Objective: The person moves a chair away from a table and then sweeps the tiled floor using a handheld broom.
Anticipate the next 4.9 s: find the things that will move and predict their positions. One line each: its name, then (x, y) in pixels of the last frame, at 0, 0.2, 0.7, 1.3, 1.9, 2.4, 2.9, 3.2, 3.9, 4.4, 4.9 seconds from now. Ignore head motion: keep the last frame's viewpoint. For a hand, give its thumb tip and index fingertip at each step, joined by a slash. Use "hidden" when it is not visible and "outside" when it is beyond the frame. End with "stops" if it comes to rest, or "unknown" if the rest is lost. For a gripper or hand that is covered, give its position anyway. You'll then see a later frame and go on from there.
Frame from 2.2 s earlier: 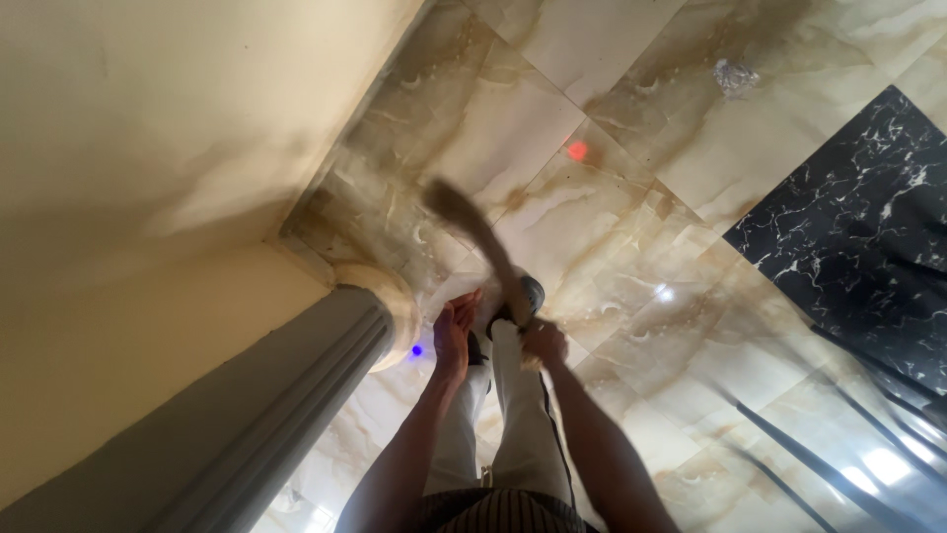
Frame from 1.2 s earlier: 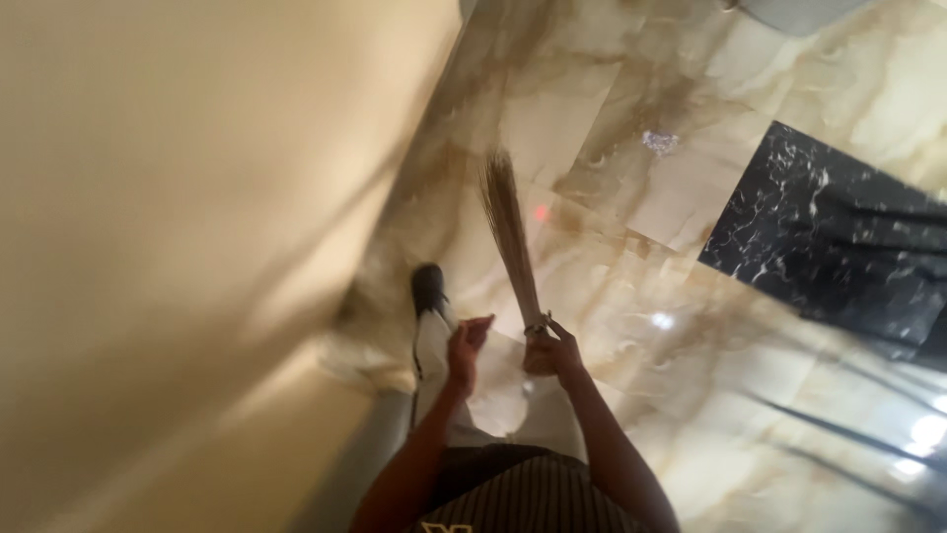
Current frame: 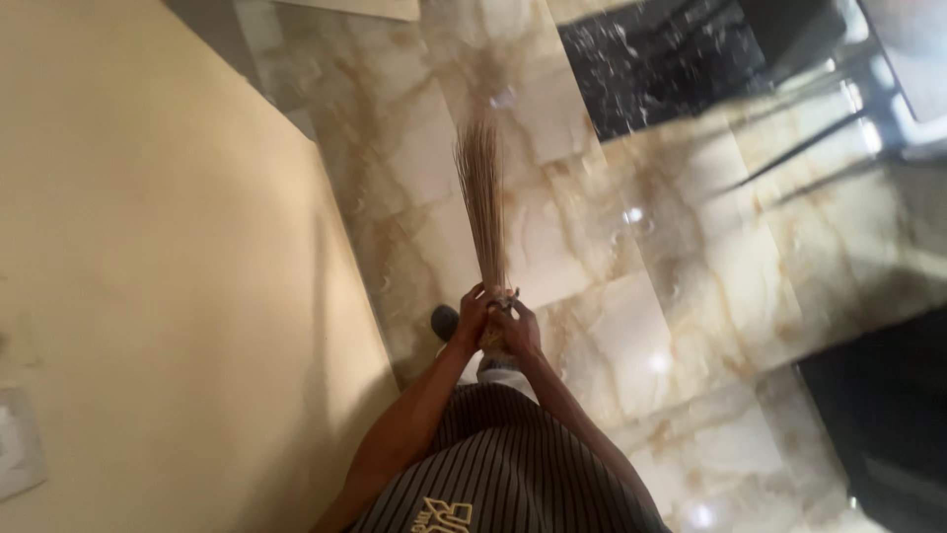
handheld straw broom: (485, 237) (494, 262) (511, 330) (459, 294) (460, 310) (507, 339) (485, 284) (530, 335) (529, 289) (508, 266) (539, 285)
left hand: (495, 290)/(502, 287) (497, 322)/(495, 312) (459, 343)/(465, 344) (426, 316)/(439, 322) (426, 310)/(440, 318) (434, 311)/(450, 320) (442, 311)/(459, 321) (445, 309)/(462, 319) (454, 295)/(471, 304) (464, 287)/(478, 297) (476, 274)/(489, 285)
right hand: (493, 313)/(498, 301) (495, 345)/(499, 330) (480, 396)/(496, 385) (436, 361)/(442, 347) (434, 378)/(442, 369) (458, 399)/(481, 387) (461, 359)/(481, 342) (485, 385)/(503, 378) (494, 365)/(514, 349) (492, 336)/(504, 321) (515, 341)/(527, 329)

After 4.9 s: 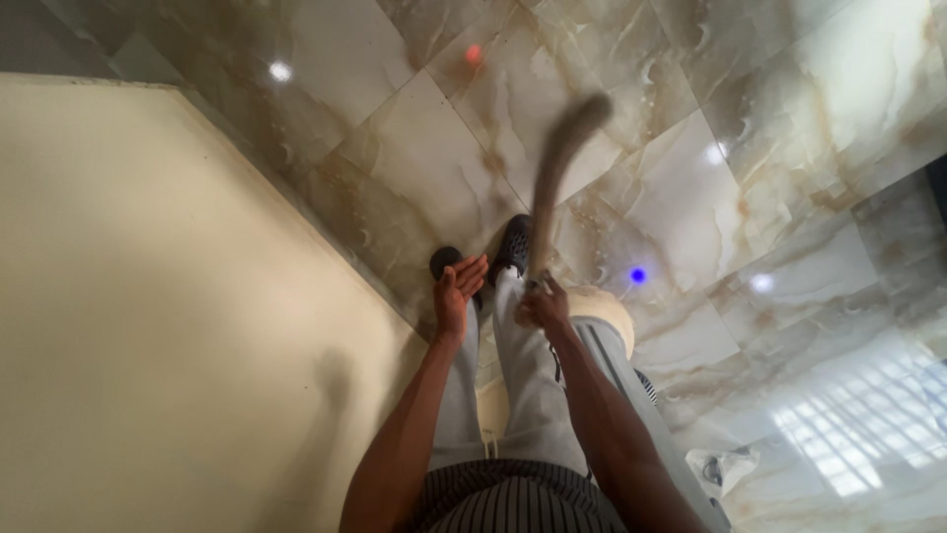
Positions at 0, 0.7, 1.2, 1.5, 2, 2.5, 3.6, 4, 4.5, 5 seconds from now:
handheld straw broom: (545, 204) (607, 246) (521, 188) (522, 220) (482, 200) (449, 210) (561, 181) (475, 147) (625, 191) (506, 127)
left hand: (446, 267)/(472, 257) (447, 270)/(474, 261) (455, 274)/(482, 265) (445, 277)/(472, 265) (421, 283)/(448, 269) (418, 295)/(445, 281) (453, 253)/(481, 240) (439, 230)/(466, 222) (441, 212)/(470, 212) (444, 209)/(471, 209)
right hand: (529, 295)/(542, 268) (562, 323)/(580, 304) (515, 307)/(531, 276) (509, 324)/(526, 294) (491, 325)/(502, 287) (471, 316)/(482, 285) (544, 285)/(550, 263) (495, 253)/(497, 228) (577, 266)/(590, 254) (510, 243)/(526, 210)

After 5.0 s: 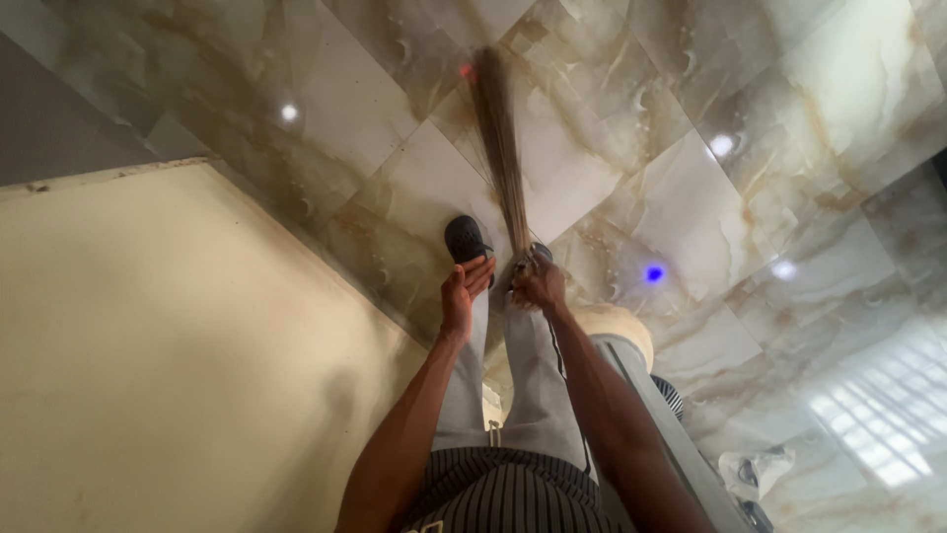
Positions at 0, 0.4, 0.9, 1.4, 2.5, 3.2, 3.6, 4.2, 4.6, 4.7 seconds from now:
handheld straw broom: (506, 178) (530, 201) (467, 180) (476, 156) (510, 112) (465, 93) (510, 110) (480, 121) (438, 134) (445, 134)
left hand: (456, 267)/(481, 260) (436, 266)/(462, 259) (420, 265)/(448, 256) (410, 256)/(440, 248) (426, 203)/(457, 198) (432, 190)/(463, 184) (422, 199)/(453, 190) (409, 211)/(441, 199) (404, 220)/(435, 206) (400, 221)/(432, 208)
right hand: (519, 284)/(532, 250) (520, 294)/(526, 277) (490, 285)/(495, 259) (490, 254)/(504, 229) (523, 238)/(529, 206) (509, 193)/(517, 161) (525, 214)/(539, 186) (516, 228)/(523, 193) (485, 232)/(489, 211) (493, 230)/(498, 202)

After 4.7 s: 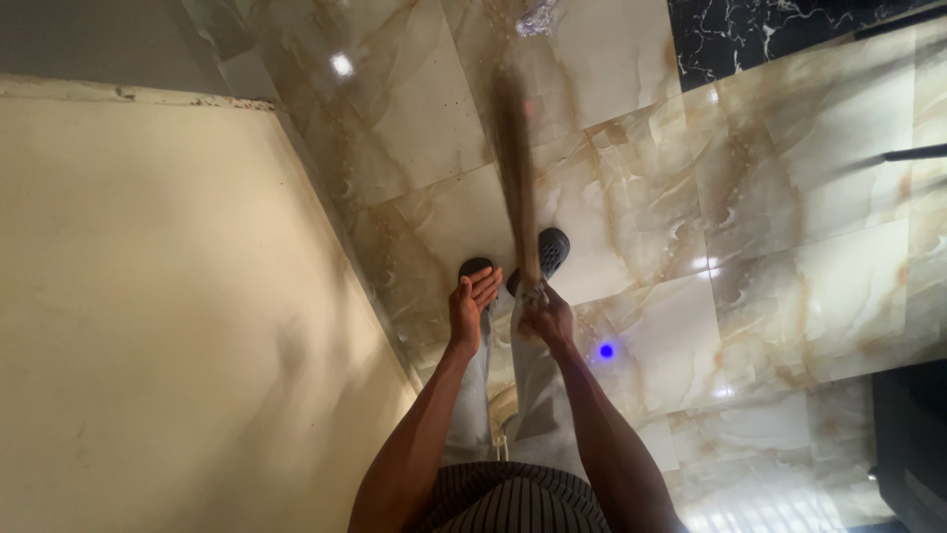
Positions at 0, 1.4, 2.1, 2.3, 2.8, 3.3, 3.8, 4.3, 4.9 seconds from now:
handheld straw broom: (521, 204) (555, 183) (614, 149) (629, 146) (610, 115) (616, 141) (561, 135) (523, 141) (566, 103)
left hand: (462, 277)/(488, 270) (514, 253)/(536, 246) (531, 215)/(551, 217) (535, 203)/(554, 208) (535, 183)/(555, 192) (513, 173)/(535, 180) (505, 179)/(528, 185) (503, 183)/(526, 187) (509, 160)/(533, 169)
right hand: (527, 305)/(539, 279) (568, 287)/(582, 258) (601, 251)/(608, 234) (610, 263)/(628, 238) (596, 219)/(604, 205) (588, 239)/(608, 220) (565, 255)/(577, 225) (539, 255)/(550, 227) (559, 206)/(576, 184)

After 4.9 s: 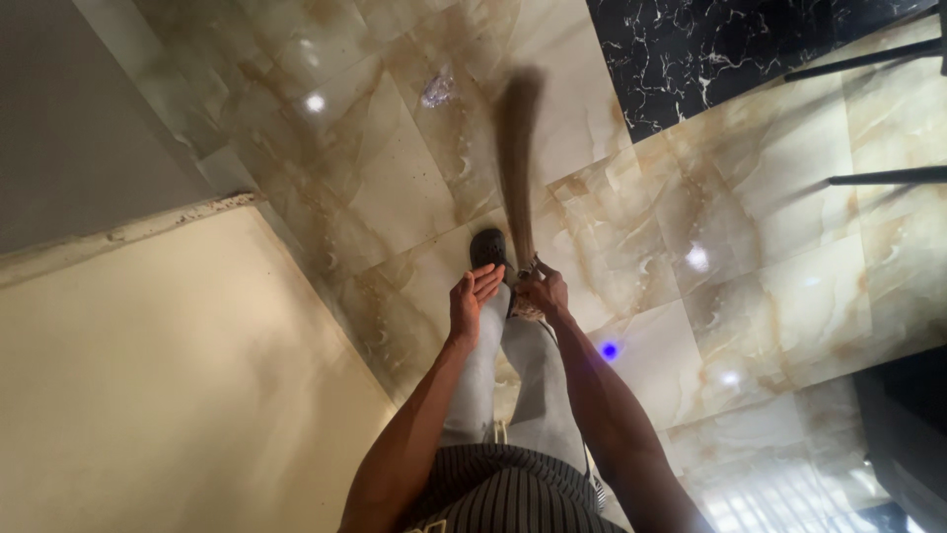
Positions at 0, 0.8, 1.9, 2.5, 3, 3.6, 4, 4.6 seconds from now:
handheld straw broom: (516, 192) (511, 169) (523, 133) (472, 131) (466, 123) (461, 164) (490, 145) (479, 124)
left hand: (465, 271)/(490, 267) (467, 237)/(493, 233) (450, 238)/(478, 233) (439, 247)/(466, 239) (433, 253)/(461, 242) (430, 254)/(457, 244) (426, 251)/(455, 241) (419, 250)/(448, 238)
right hand: (522, 287)/(536, 261) (524, 265)/(534, 238) (538, 250)/(550, 215) (517, 230)/(522, 203) (502, 210)/(508, 181) (500, 252)/(506, 222) (517, 235)/(523, 218) (511, 223)/(516, 195)

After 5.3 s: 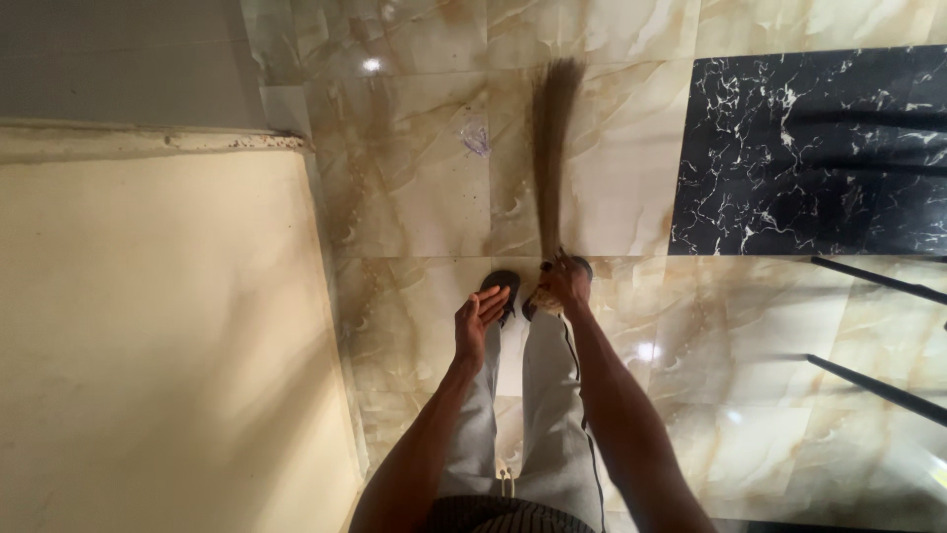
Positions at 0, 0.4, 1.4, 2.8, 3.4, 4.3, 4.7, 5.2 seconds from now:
handheld straw broom: (549, 185) (533, 191) (506, 226) (513, 254) (546, 220) (620, 203) (617, 189) (652, 150)
crumpled clear plastic wrapper: (475, 138) (475, 138) (459, 126) (429, 124) stops
left hand: (471, 295)/(495, 288) (469, 297)/(494, 290) (465, 305)/(490, 299) (466, 312)/(490, 307) (475, 310)/(499, 304) (549, 284)/(571, 277) (555, 260)/(576, 254) (549, 215)/(570, 216)
right hand: (553, 264)/(555, 252) (539, 294)/(551, 268) (519, 317)/(525, 294) (516, 359)/(530, 330) (541, 312)/(551, 288) (607, 298)/(614, 274) (616, 270)/(618, 254) (632, 239)/(641, 222)

